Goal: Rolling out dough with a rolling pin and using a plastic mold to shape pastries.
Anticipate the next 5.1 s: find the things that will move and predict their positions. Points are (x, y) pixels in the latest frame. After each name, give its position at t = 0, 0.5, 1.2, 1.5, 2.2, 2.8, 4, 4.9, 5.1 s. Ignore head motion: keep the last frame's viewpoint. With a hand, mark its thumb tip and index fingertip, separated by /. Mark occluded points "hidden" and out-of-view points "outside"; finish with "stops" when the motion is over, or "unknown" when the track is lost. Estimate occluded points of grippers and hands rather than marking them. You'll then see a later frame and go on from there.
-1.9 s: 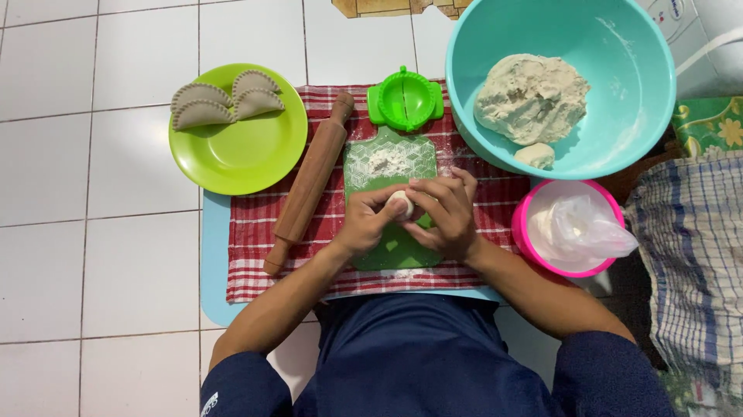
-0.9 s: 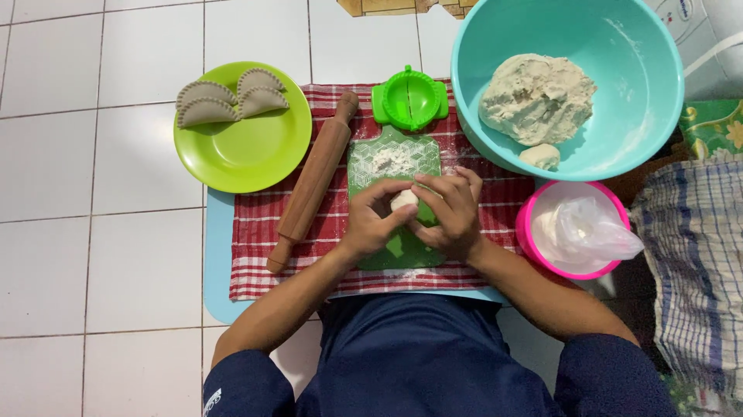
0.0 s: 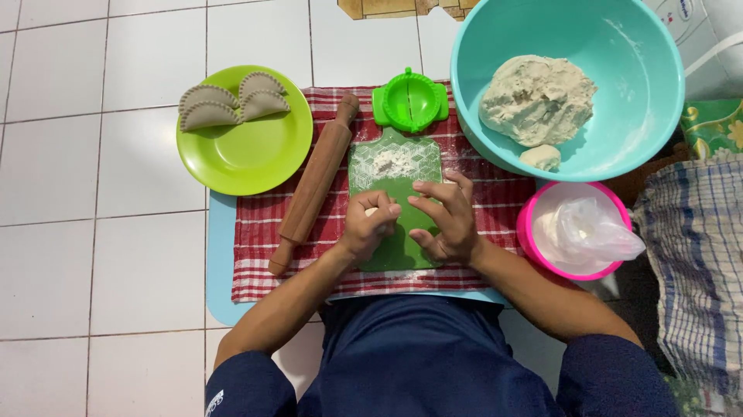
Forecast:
small piece of dough: (373, 213) (373, 213) (395, 216) (400, 202) (412, 197) (420, 180) (422, 192) stops
left hand: (399, 206)/(386, 225) (404, 206)/(385, 222) (400, 217)/(399, 193) (418, 220)/(416, 188) (413, 205)/(410, 179) (427, 192)/(413, 169) (416, 197)/(418, 180) (413, 191)/(413, 188) (413, 191)/(418, 177)
right hand: (411, 235)/(409, 199) (407, 240)/(404, 204) (394, 224)/(395, 198) (405, 215)/(410, 198) (417, 206)/(415, 192) (432, 180)/(419, 168) (421, 191)/(419, 192) (415, 203)/(419, 198) (418, 201)/(423, 195)

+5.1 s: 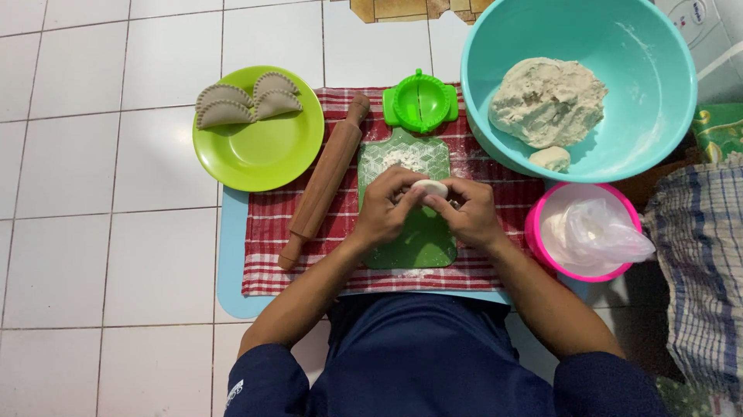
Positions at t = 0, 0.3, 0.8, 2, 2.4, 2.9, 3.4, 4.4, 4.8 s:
small piece of dough: (430, 190) (431, 194) (431, 196) (427, 200) (426, 200) (425, 203) (428, 199) (431, 192) (433, 206)
left hand: (422, 187)/(427, 174) (426, 192)/(427, 186) (427, 193)/(428, 193) (423, 190)/(426, 181) (423, 192)/(418, 200) (426, 195)/(428, 188) (423, 192)/(421, 195) (421, 188)/(424, 174) (427, 200)/(428, 195)
right hand: (427, 198)/(431, 193) (433, 189)/(434, 194) (426, 204)/(437, 208) (430, 189)/(438, 206) (423, 203)/(436, 211) (436, 193)/(443, 217) (427, 204)/(436, 209) (441, 183)/(438, 185) (434, 194)/(430, 200)

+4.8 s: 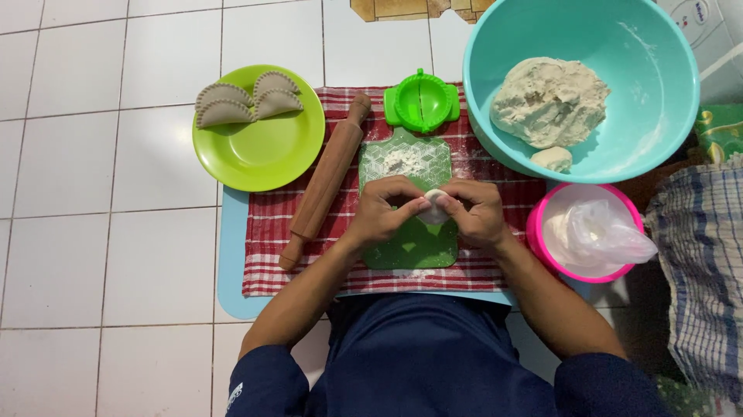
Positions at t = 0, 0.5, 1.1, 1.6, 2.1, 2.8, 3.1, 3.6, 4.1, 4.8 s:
small piece of dough: (434, 206) (433, 199) (433, 203) (432, 202) (421, 213) (426, 214) (426, 206) stops
left hand: (429, 200)/(430, 194) (425, 195)/(424, 185) (429, 207)/(424, 206) (424, 192)/(415, 220) (418, 191)/(397, 214) (428, 202)/(421, 211) (428, 196)/(426, 201) (425, 191)/(427, 185) (437, 205)/(433, 190) (428, 196)/(419, 206)
right hand: (435, 194)/(432, 200) (440, 190)/(433, 189) (433, 194)/(430, 191) (437, 190)/(438, 197) (419, 209)/(420, 214) (421, 223)/(436, 222) (428, 203)/(439, 216) (436, 193)/(433, 199) (438, 192)/(438, 200) (440, 194)/(442, 204)

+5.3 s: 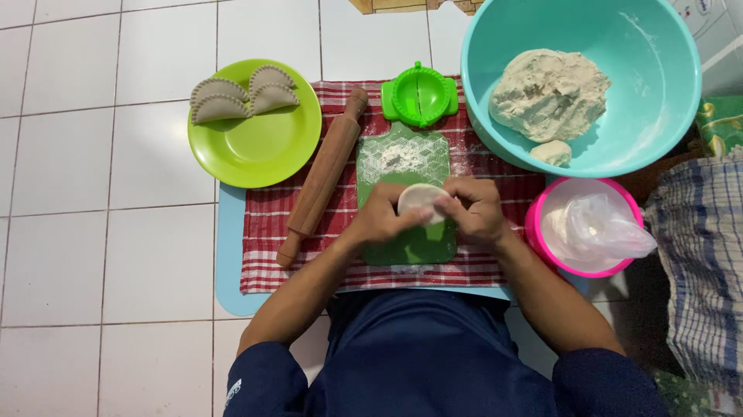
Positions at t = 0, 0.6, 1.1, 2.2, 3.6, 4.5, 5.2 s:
left hand: (433, 218)/(418, 221) (421, 198)/(407, 225) (420, 196)/(402, 220) (415, 185)/(410, 192) (418, 195)/(429, 185) (418, 187)/(417, 188) (424, 197)/(422, 194)
right hand: (434, 198)/(439, 210) (427, 205)/(439, 225) (435, 199)/(439, 223) (422, 199)/(428, 202) (436, 185)/(440, 174) (431, 189)/(426, 190) (434, 187)/(433, 197)

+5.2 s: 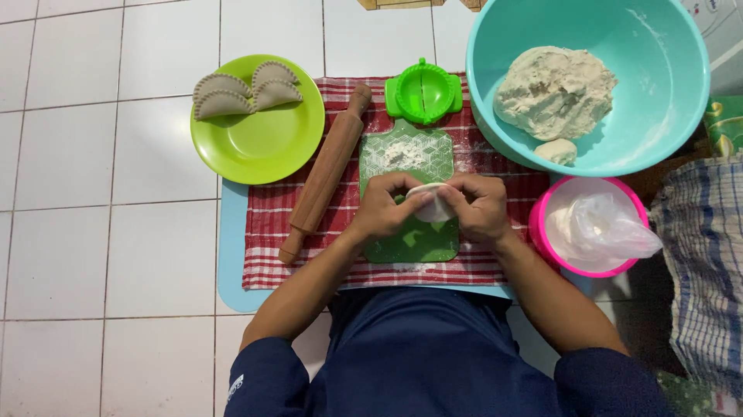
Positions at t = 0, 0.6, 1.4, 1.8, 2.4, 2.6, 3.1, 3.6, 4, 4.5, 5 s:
small piece of dough: (432, 202) (427, 192) (407, 194) (414, 201) (399, 201) (398, 198) (404, 196) stops
left hand: (429, 194)/(427, 191) (419, 180)/(416, 183) (417, 187)/(418, 178) (423, 204)/(419, 184) (415, 224)/(387, 188) (404, 215)/(387, 190) (413, 220)/(396, 180) (408, 218)/(391, 190) (409, 216)/(390, 191) (390, 201)/(381, 188) (347, 185)/(313, 180)
right hand: (439, 184)/(438, 195) (440, 179)/(438, 186) (434, 178)/(432, 172) (427, 168)/(424, 160) (401, 174)/(409, 142) (416, 192)/(410, 184) (406, 166)/(409, 156) (414, 178)/(424, 176) (439, 173)/(447, 169) (398, 235)/(404, 203) (401, 237)/(413, 200)

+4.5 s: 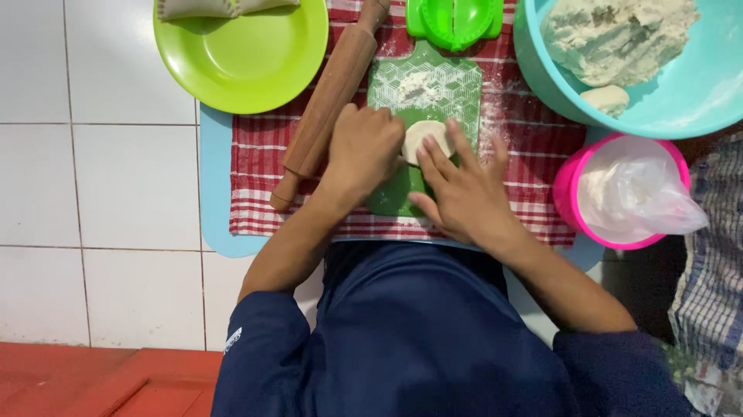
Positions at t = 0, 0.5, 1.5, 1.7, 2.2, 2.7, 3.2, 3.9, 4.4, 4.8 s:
wooden rolling pin: (330, 102) (327, 102) (359, 99) (386, 110) (415, 133) (414, 126) (413, 140) (410, 134) (408, 166) (402, 123)
left hand: (402, 149)/(393, 132) (352, 125)/(312, 115) (363, 141)/(327, 102) (373, 141)/(365, 97) (423, 144)/(398, 102) (433, 135)/(401, 53) (425, 163)/(397, 75) (432, 147)/(392, 70) (424, 222)/(394, 135) (426, 136)/(386, 52)
right hand: (410, 191)/(420, 153) (412, 192)/(429, 150) (431, 130)/(461, 98) (464, 155)/(471, 130) (455, 119)/(491, 83) (457, 93)/(476, 59) (454, 123)/(467, 89) (450, 96)/(470, 55) (443, 176)/(472, 129) (437, 85)/(468, 37)

